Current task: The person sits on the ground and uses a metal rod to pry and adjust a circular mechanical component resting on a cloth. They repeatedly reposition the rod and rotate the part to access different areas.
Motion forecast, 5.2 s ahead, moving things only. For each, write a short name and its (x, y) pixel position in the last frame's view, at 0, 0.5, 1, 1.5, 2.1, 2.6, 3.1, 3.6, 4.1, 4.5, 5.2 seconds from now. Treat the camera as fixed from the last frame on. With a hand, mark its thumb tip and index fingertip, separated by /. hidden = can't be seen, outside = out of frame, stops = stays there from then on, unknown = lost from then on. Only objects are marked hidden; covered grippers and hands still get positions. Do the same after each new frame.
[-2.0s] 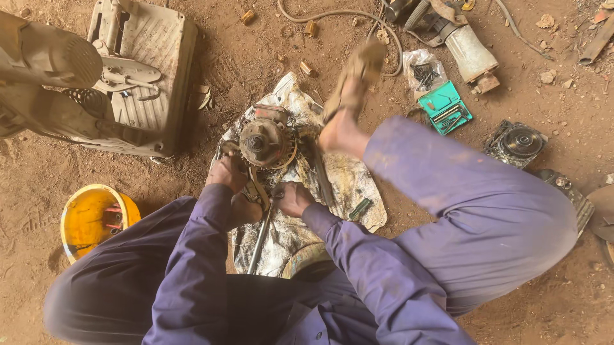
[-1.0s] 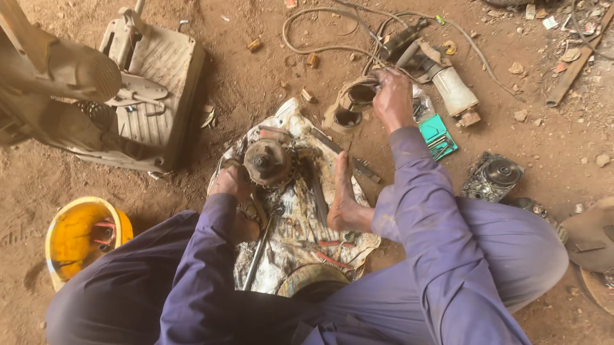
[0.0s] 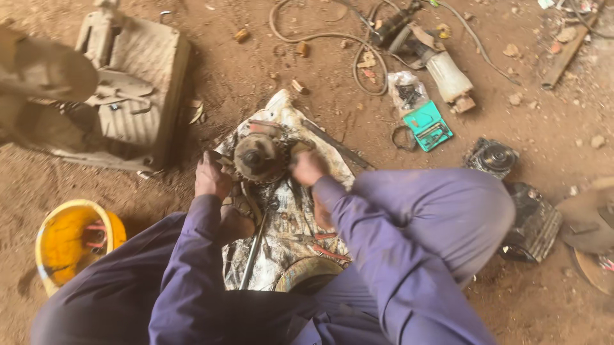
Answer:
left hand: (226, 169)/(218, 154) (241, 198)/(250, 159) (226, 191)/(226, 189) (216, 180)/(217, 177) (233, 175)/(236, 175) (229, 182)/(237, 177) (230, 191)/(230, 178) (233, 196)/(225, 182) (234, 187)/(231, 187) (228, 185)/(228, 195) (228, 186)/(223, 195)
right hand: (286, 165)/(288, 162) (251, 177)/(238, 176) (241, 192)/(237, 188) (262, 175)/(276, 138) (278, 181)/(279, 135) (279, 182)/(280, 138) (278, 186)/(279, 141) (274, 187)/(275, 142) (269, 188)/(276, 141) (272, 188)/(275, 141) (268, 193)/(275, 143)

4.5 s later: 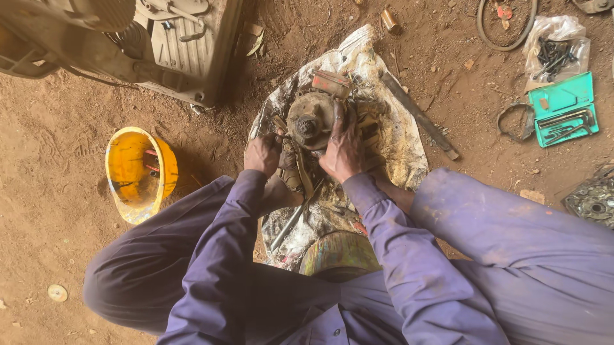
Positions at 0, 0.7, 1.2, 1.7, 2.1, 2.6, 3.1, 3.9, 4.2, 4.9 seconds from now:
shiny steel rod: (288, 225) (288, 225) (288, 225) (288, 225) (288, 225) (288, 225) (312, 219) (304, 138) (308, 130) (315, 128)
left hand: (280, 136)/(278, 146) (280, 138)/(273, 145) (275, 143)/(271, 147) (277, 144)/(275, 153) (278, 147)/(279, 151) (286, 154)/(285, 154) (290, 150)/(287, 152) (300, 139)/(295, 140) (294, 140)/(294, 140) (300, 134)/(293, 135)
right hand: (326, 152)/(342, 100) (321, 157)/(342, 102) (303, 147)/(334, 101) (306, 148)/(334, 100) (327, 163)/(348, 150) (311, 221)/(305, 207) (315, 224)/(319, 218) (329, 154)/(339, 158) (329, 148)/(342, 157) (336, 154)/(345, 155)

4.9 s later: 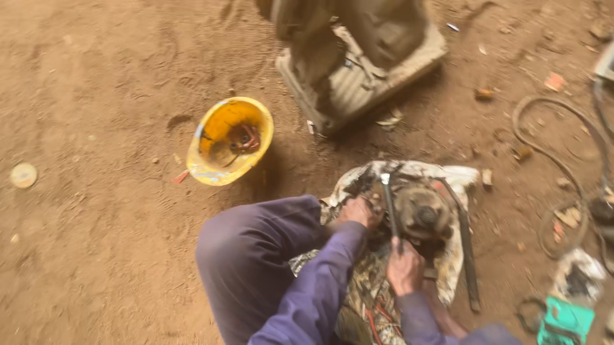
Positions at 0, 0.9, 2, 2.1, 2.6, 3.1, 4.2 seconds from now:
shiny steel rod: (392, 213) (391, 220) (497, 299) (503, 300) (494, 282) stops
dark metal pipe: (468, 259) (468, 259) (468, 259) (468, 259) (461, 244) (585, 180) (291, 213)
left hand: (377, 208)/(365, 202) (369, 207)/(359, 202) (360, 215)/(358, 204) (366, 212)/(363, 204) (370, 196)/(361, 189) (435, 216)/(423, 176) (307, 205)/(303, 209)
right hand: (395, 244)/(396, 249) (396, 243)/(401, 250) (483, 292)/(484, 298) (487, 291)/(488, 295) (464, 267)/(469, 268) (518, 192)/(519, 195) (393, 211)/(395, 206)

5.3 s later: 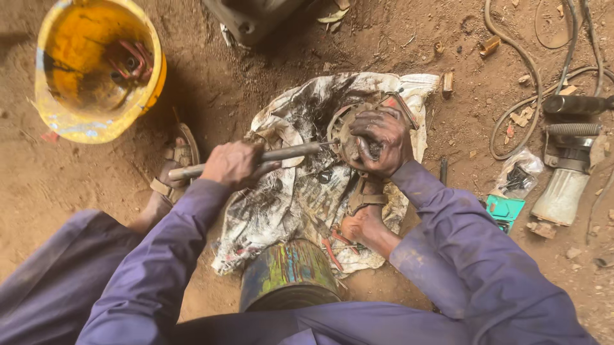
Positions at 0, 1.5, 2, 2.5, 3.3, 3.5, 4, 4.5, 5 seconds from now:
dark metal pipe: (245, 161) (313, 207) (305, 202) (309, 199) (311, 202) (299, 196) (286, 197) hidden hidden
thin hex key: (328, 143) (320, 143) hidden hidden hidden hidden hidden (312, 145) (321, 141)
left hand: (276, 168)/(260, 161) (317, 218)/(315, 202) (306, 197)/(310, 194) (321, 205)/(318, 202) (319, 201)/(312, 199) (305, 199)/(300, 195) (300, 163)/(294, 174) (320, 153)/(319, 167) (329, 156)/(330, 151)
right hand: (360, 140)/(355, 131) (355, 127)/(353, 126) (352, 125)/(354, 121) (355, 123)/(356, 117) (355, 122)/(354, 119) (353, 122)/(352, 120) (346, 120)/(347, 124) (340, 127)/(348, 128) (342, 128)/(350, 127)

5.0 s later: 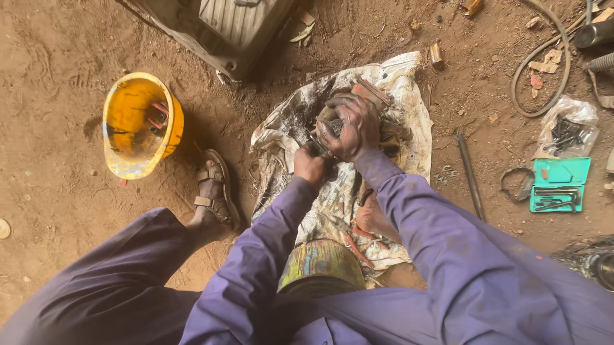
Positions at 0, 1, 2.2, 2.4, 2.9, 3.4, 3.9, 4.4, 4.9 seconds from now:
left hand: (327, 154)/(328, 149) (327, 160)/(325, 150) (328, 164)/(327, 155) (329, 160)/(328, 154) (330, 162)/(328, 157) (331, 162)/(330, 153) (324, 148)/(324, 140) (321, 135)/(320, 134) (320, 141)/(320, 137)
right hand: (322, 123)/(332, 121) (323, 125)/(329, 124) (325, 125)/(332, 122) (325, 125)/(332, 122) (324, 128)/(330, 122) (322, 124)/(330, 121) (323, 122)/(334, 104) (328, 118)/(333, 114) (325, 128)/(333, 122)

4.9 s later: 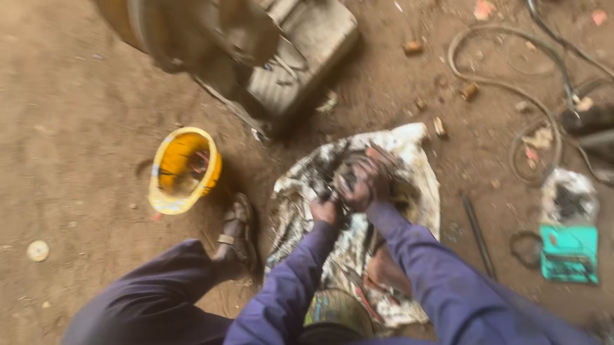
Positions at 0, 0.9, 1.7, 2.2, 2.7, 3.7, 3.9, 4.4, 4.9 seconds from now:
thin hex key: hidden (332, 200) (331, 197) (334, 203) (315, 191) hidden hidden hidden hidden
left hand: (336, 194)/(336, 190) (337, 208)/(335, 200) (339, 214)/(338, 204) (338, 213)/(341, 206) (311, 191)/(316, 189) (325, 194)/(327, 189) (324, 198)/(326, 184) (342, 188)/(345, 180) (350, 177)/(357, 175)
right hand: (342, 182)/(349, 178) (342, 185)/(347, 170) (341, 181)/(348, 174) (341, 179)/(348, 180) (342, 180)/(347, 179) (340, 180)/(348, 179) (332, 191)/(342, 180) (345, 189)/(354, 192) (356, 189)/(365, 187)

